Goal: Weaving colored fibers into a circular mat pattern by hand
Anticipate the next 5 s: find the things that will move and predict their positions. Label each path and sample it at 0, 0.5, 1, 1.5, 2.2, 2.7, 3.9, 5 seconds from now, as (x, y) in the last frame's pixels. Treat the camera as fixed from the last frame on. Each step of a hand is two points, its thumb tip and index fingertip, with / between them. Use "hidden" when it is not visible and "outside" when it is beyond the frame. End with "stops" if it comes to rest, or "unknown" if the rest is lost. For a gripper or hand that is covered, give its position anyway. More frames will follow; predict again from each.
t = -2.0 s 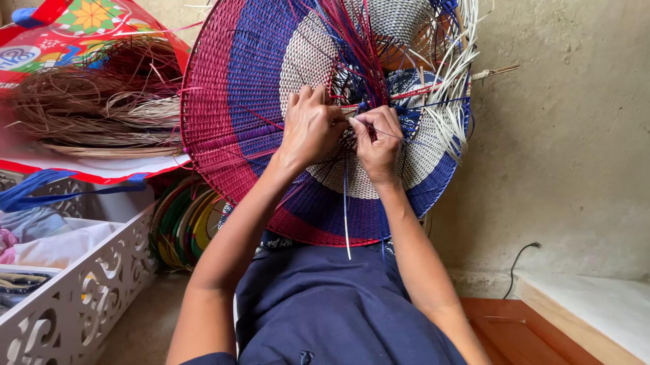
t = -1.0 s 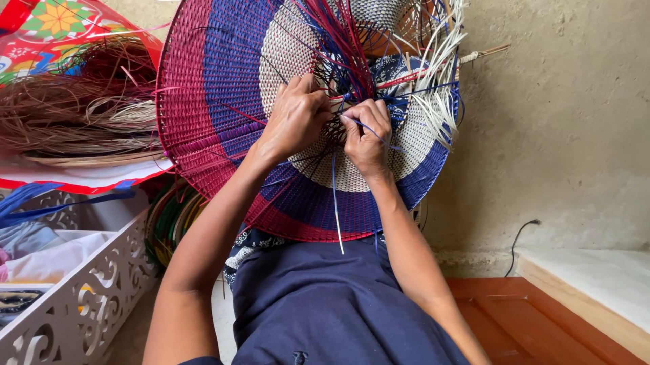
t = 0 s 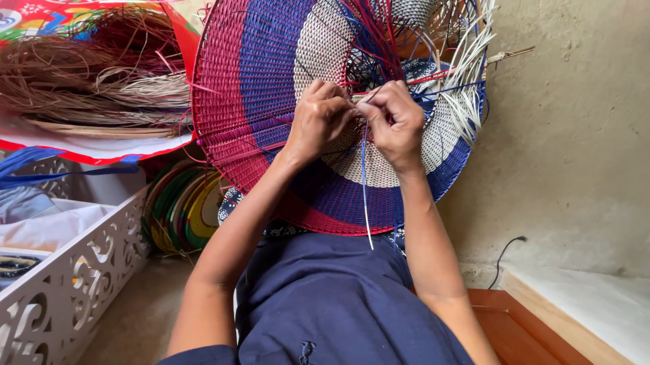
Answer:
left hand: (353, 113)/(350, 113) (346, 103)/(341, 109) (312, 61)/(312, 67) (323, 50)/(326, 57) (342, 107)/(339, 106) (338, 111)/(336, 109) (341, 117)/(336, 114) (321, 81)/(316, 76)
right hand: (359, 101)/(361, 108) (348, 111)/(346, 113) (357, 115)/(359, 123) (364, 111)/(363, 118) (366, 108)/(359, 118) (364, 108)/(358, 118) (367, 104)/(363, 114) (350, 105)/(353, 111)

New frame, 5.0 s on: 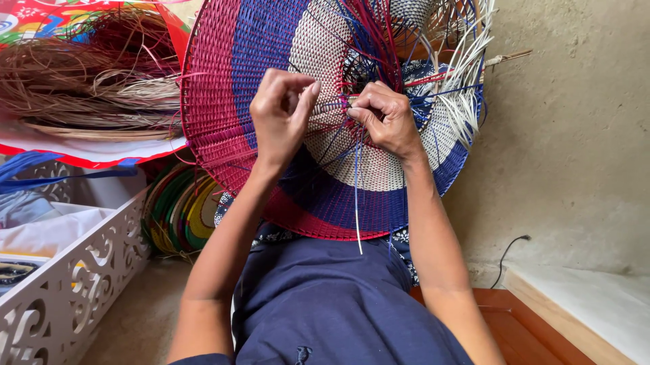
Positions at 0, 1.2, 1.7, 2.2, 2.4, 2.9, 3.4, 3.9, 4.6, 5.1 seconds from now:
left hand: (319, 85)/(314, 80) (338, 122)/(331, 130) (336, 120)/(329, 127) (337, 120)/(332, 125) (339, 119)/(330, 128) (339, 121)/(334, 123) (340, 121)/(338, 122) (344, 123)/(339, 127) (333, 146)/(331, 123) (282, 168)/(273, 155)
right hand: (348, 109)/(351, 114) (352, 117)/(345, 115) (347, 114)/(341, 120) (351, 109)/(348, 108) (358, 107)/(351, 116) (347, 108)/(344, 105) (350, 118)/(346, 119) (341, 112)/(341, 114) (342, 120)/(344, 119) (344, 110)/(342, 108)

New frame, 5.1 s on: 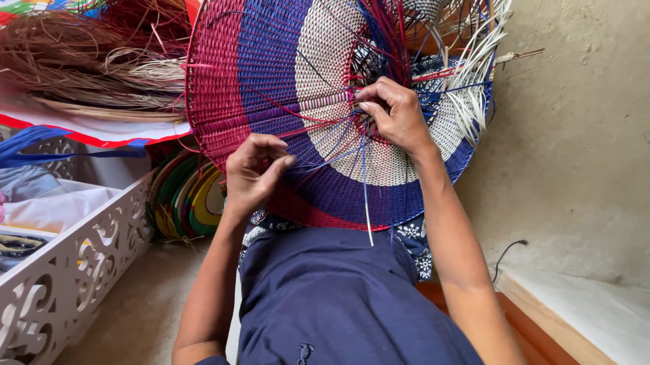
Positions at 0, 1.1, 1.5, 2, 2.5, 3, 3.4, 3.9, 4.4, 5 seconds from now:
left hand: (293, 159)/(285, 145) (347, 120)/(338, 119) (340, 118)/(332, 117) (345, 113)/(337, 108) (445, 106)/(442, 103) (434, 114)/(444, 86) (436, 115)/(447, 96) (433, 110)/(431, 111) (432, 111)/(429, 117) (436, 115)/(427, 115)
right hand: (358, 103)/(357, 101) (493, 117)/(496, 110) (482, 120)/(481, 112) (475, 129)/(474, 122) (477, 133)/(477, 127) (464, 152)/(481, 127) (485, 129)/(488, 124) (445, 133)/(448, 133) (461, 100)/(450, 95) (473, 90)/(470, 89)

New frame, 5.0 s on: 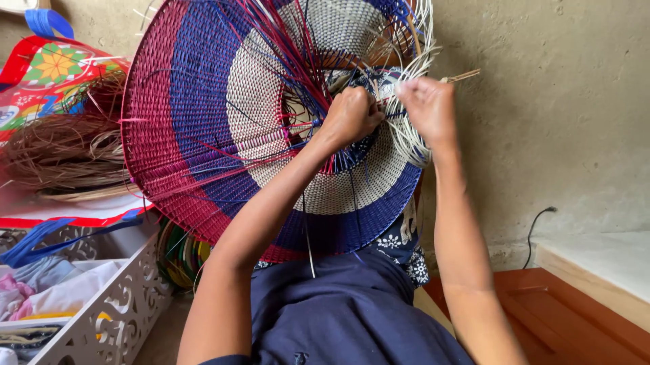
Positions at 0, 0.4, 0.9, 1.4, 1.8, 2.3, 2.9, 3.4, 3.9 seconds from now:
left hand: (379, 118)/(372, 120) (379, 117)/(371, 119) (381, 115)/(369, 117) (379, 120)/(370, 119) (375, 116)/(366, 116) (377, 114)/(365, 117) (375, 115)/(360, 112) (380, 115)/(359, 118) (379, 116)/(366, 115)
right hand: (402, 86)/(399, 86) (385, 96)/(391, 99) (398, 112)/(397, 110) (392, 101)/(383, 101) (395, 109)/(392, 105) (378, 135)/(385, 138) (395, 132)/(401, 135) (388, 96)/(382, 85) (393, 71)/(391, 80)

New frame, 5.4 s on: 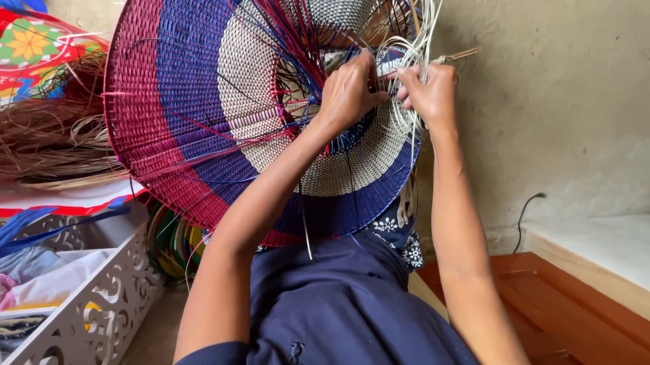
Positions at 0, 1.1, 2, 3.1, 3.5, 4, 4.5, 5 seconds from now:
round red, blue and cream woven mat: (268, 91) (267, 89) (272, 92) (273, 105) (265, 104) (264, 102) (262, 97) (259, 101)
left hand: (381, 95)/(368, 75) (380, 95)/(381, 89) (379, 89)/(378, 92) (375, 94)/(367, 82) (383, 87)/(379, 83) (380, 91)/(379, 85) (380, 90)/(371, 84) (379, 98)/(367, 90)
right hand: (402, 71)/(401, 81) (407, 76)/(410, 72) (386, 109)/(390, 119) (384, 72)/(383, 78) (395, 69)/(408, 55) (391, 71)/(395, 74) (404, 87)/(406, 91) (393, 74)/(394, 79)

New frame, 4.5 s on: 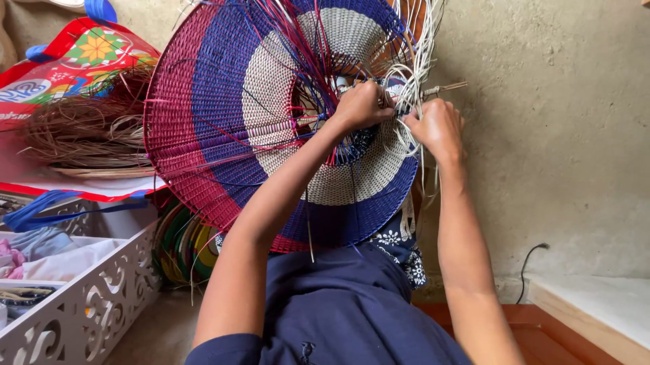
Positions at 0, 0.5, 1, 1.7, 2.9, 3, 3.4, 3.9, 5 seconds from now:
left hand: (392, 114)/(384, 109) (390, 122)/(380, 115) (386, 114)/(375, 116) (391, 127)/(381, 122) (385, 123)/(388, 119) (383, 123)/(385, 121) (392, 119)/(390, 114) (388, 125)/(375, 118) (386, 128)/(372, 115)
right hand: (413, 113)/(415, 117) (405, 100)/(405, 104) (386, 127)/(392, 125) (403, 99)/(396, 101) (411, 127)/(415, 138) (407, 124)/(404, 127) (414, 90)/(418, 74) (402, 133)/(405, 134) (405, 139)/(405, 135)

